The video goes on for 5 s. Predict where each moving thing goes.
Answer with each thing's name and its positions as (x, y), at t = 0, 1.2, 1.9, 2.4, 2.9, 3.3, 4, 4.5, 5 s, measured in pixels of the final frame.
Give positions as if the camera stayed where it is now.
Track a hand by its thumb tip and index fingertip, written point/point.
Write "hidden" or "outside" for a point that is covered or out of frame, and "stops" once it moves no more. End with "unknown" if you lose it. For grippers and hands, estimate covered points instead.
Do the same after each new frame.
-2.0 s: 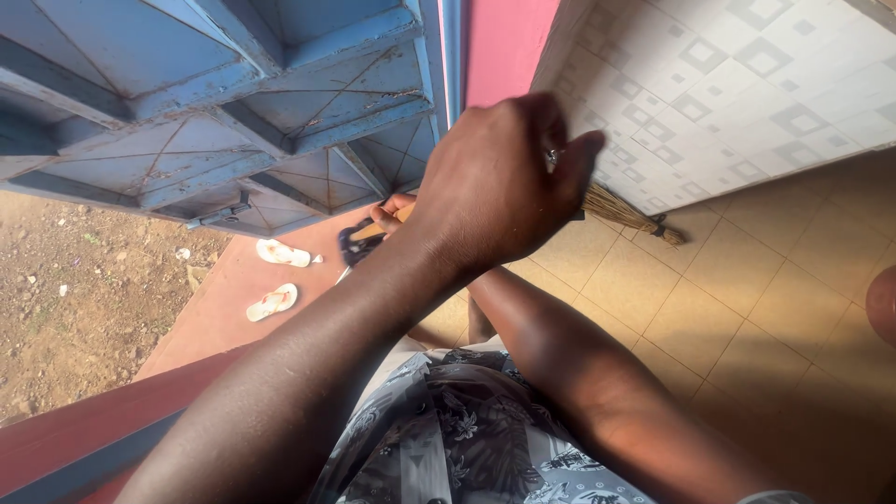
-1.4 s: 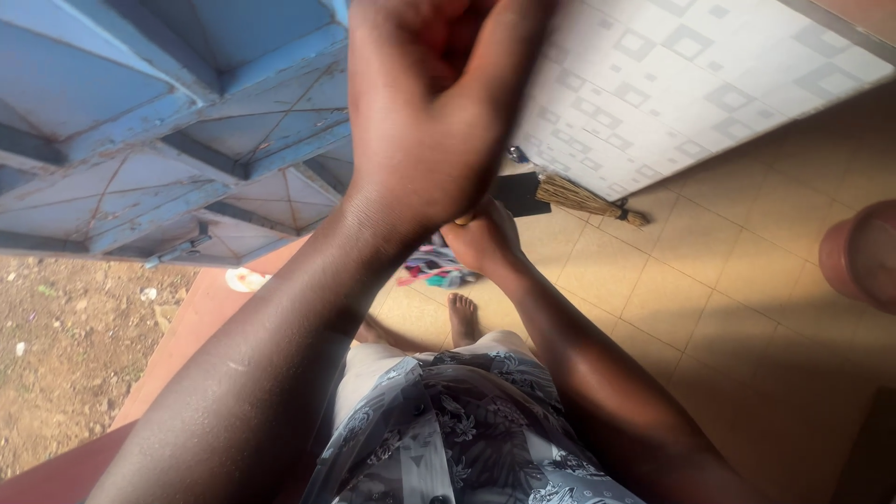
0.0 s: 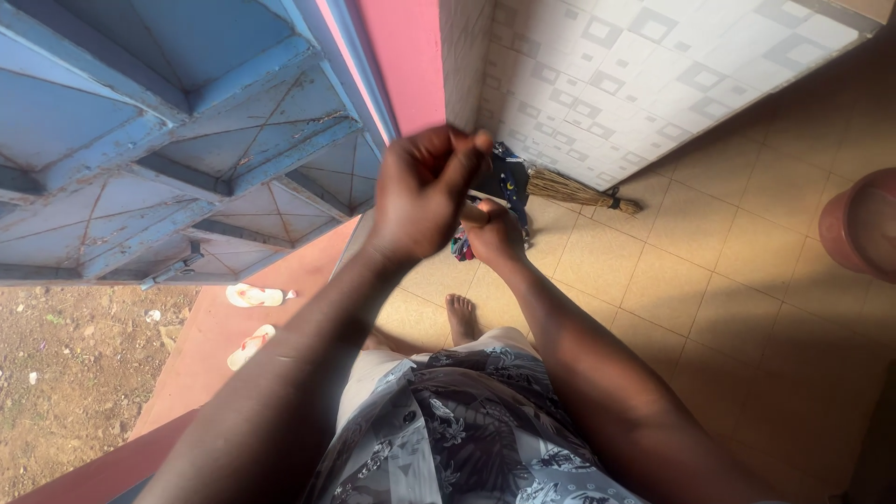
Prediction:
wooden-handled mop with multicolored rag head: (476, 204) (530, 215) (673, 212) (643, 219) (610, 208) (575, 205) (518, 253) (502, 223) (507, 191)
left hand: (484, 137)/(484, 160) (550, 98)/(547, 132) (596, 228)/(610, 196) (600, 222)/(580, 221) (589, 195)/(556, 213) (531, 202)/(500, 224) (415, 162)/(376, 206) (436, 151)/(404, 186) (485, 168)/(462, 184)
right hand: (458, 209)/(472, 214) (521, 221)/(521, 222) (606, 195)/(621, 203) (564, 218)/(573, 219) (526, 197)/(531, 191) (496, 208)/(506, 207) (435, 235)/(453, 240) (414, 196)/(431, 201) (456, 169)/(450, 173)

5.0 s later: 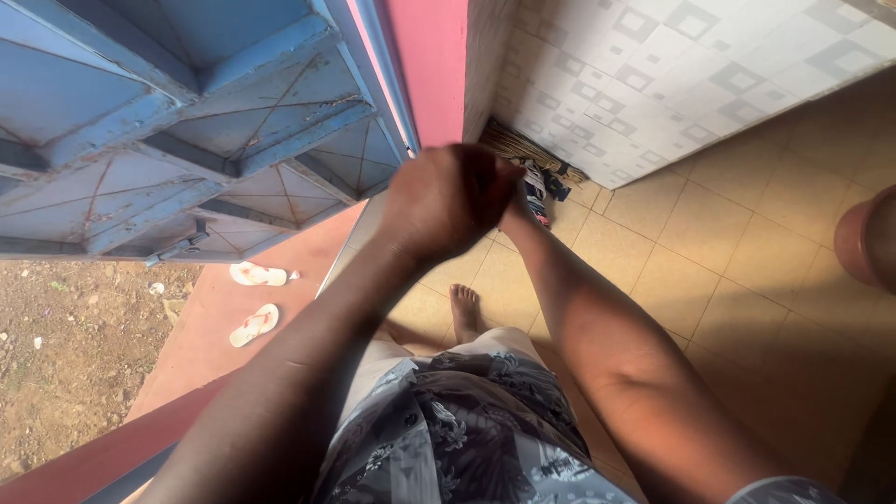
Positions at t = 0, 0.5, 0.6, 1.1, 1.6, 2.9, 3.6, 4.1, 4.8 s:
wooden-handled mop with multicolored rag head: (533, 193) (540, 224) (543, 226) (594, 248) (592, 239) (574, 238) (523, 214) (501, 204) (527, 233)
left hand: (524, 174)/(495, 189) (470, 136)/(409, 193) (441, 120)/(392, 184) (444, 156)/(418, 200) (534, 251)/(497, 257) (477, 220)/(471, 225) (265, 240)/(249, 247) (265, 195)/(265, 174) (420, 294)/(450, 223)
right hand: (477, 163)/(470, 167) (449, 185)/(463, 196) (452, 202)/(466, 207) (521, 228)/(526, 226) (503, 239)/(522, 245) (472, 230)/(489, 237) (441, 206)/(459, 217) (432, 219)/(448, 226) (460, 233)/(475, 240)

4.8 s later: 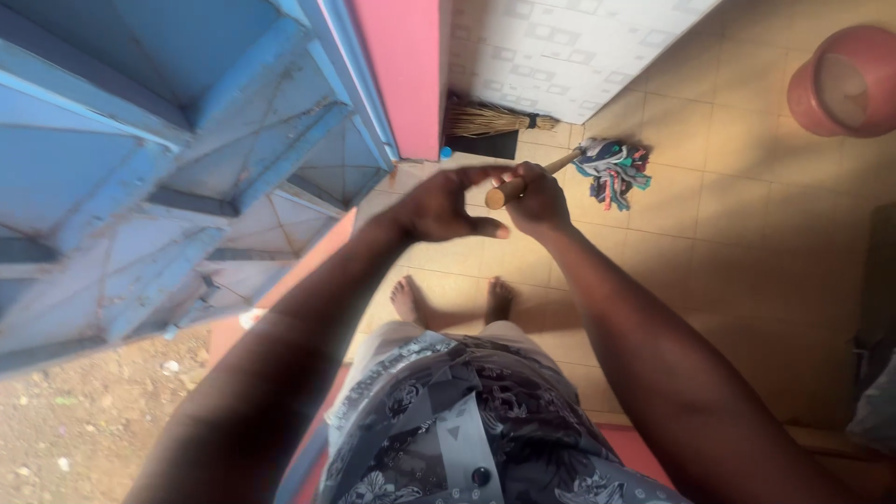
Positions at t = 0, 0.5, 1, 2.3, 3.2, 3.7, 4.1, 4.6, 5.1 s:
wooden-handled mop with multicolored rag head: (563, 162) (617, 192) (574, 203) (568, 196) (574, 187) (577, 179) (578, 176) (579, 170) (586, 165)
left hand: (502, 241)/(505, 166) (604, 256)/(587, 235) (529, 226)/(518, 229) (543, 235)/(517, 252) (544, 235)/(531, 246) (545, 226)/(528, 242) (553, 219)/(529, 238) (566, 223)/(551, 233) (590, 227)/(588, 227)
right hand: (498, 185)/(513, 187) (546, 219)/(553, 206) (500, 219)/(495, 212) (500, 228)/(506, 223) (504, 226)/(516, 221) (507, 219)/(520, 211) (506, 214)/(520, 209) (514, 223)/(528, 213) (531, 223)/(544, 211)

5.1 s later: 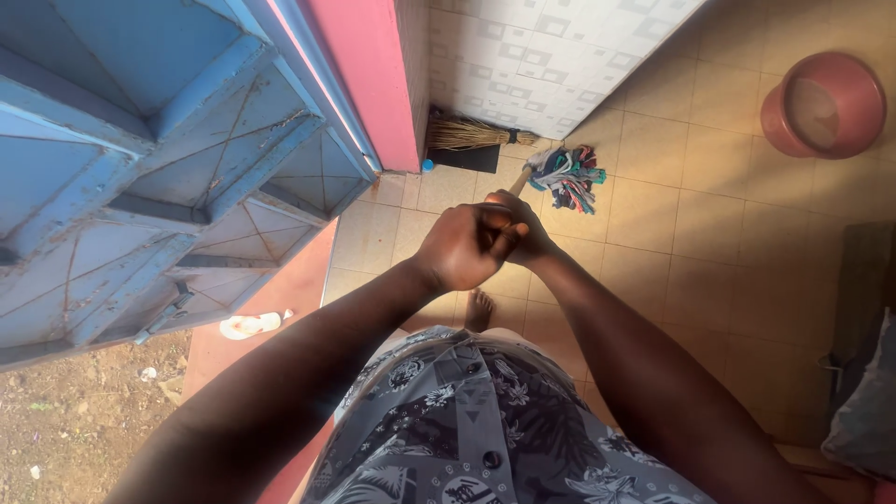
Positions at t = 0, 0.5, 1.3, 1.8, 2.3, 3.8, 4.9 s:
left hand: (516, 238)/(517, 239) (530, 242)/(527, 247) (535, 237)/(516, 225) (496, 190)/(494, 225) (514, 211)/(494, 240) (534, 233)/(513, 260) (519, 230)/(492, 260)
right hand: (478, 233)/(492, 222) (488, 238)/(503, 227) (481, 218)/(487, 205) (464, 219)/(475, 209) (472, 227)/(481, 220) (487, 245)/(505, 235) (468, 244)/(481, 233)

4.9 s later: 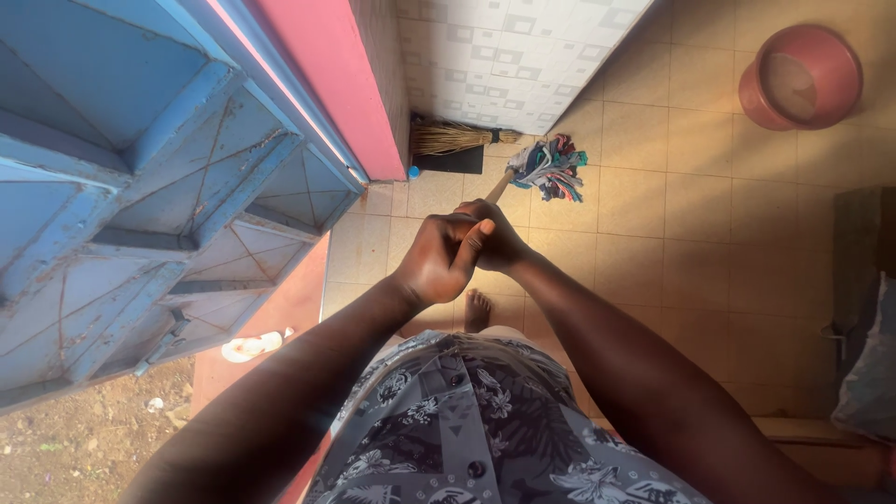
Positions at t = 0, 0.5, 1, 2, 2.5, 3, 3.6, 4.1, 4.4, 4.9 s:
wooden-handled mop with multicolored rag head: (503, 182) (502, 190) (507, 193) (495, 198) (491, 185) (486, 188) (485, 196) (496, 198) (503, 200) (515, 195)
left hand: (489, 227)/(468, 260) (491, 235)/(469, 270) (495, 221)/(477, 257) (463, 223)/(445, 263) (476, 241)/(460, 269) (463, 218)/(448, 256) (449, 215)/(442, 255) (469, 216)/(457, 259) (475, 218)/(462, 259) (501, 228)/(487, 266)
right hand: (447, 245)/(459, 233) (451, 251)/(459, 239) (450, 239)/(455, 234) (435, 241)/(443, 237) (446, 249)/(459, 237) (437, 232)/(449, 225) (429, 234)/(437, 231) (445, 237)/(453, 235) (445, 234)/(454, 233) (471, 237)/(486, 229)

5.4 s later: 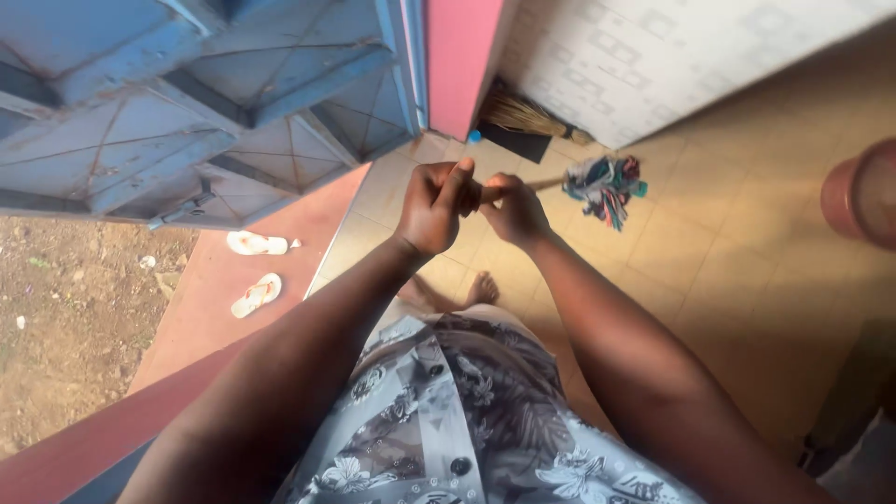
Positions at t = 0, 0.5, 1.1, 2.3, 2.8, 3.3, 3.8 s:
wooden-handled mop with multicolored rag head: (546, 182) (455, 196) (483, 212) (433, 150) (419, 174) (408, 166) (382, 171)
left hand: (468, 157)/(466, 202) (283, 106)/(301, 155) (325, 112)/(344, 166) (264, 53)/(295, 118) (192, 55)/(230, 119) (219, 57)/(253, 125) (167, 85)/(209, 148)
right hand: (482, 198)/(489, 194) (396, 195)/(411, 191) (411, 201)/(429, 204) (374, 156)/(384, 152) (348, 174)/(363, 175) (346, 171)/(359, 170) (333, 179)/(345, 176)

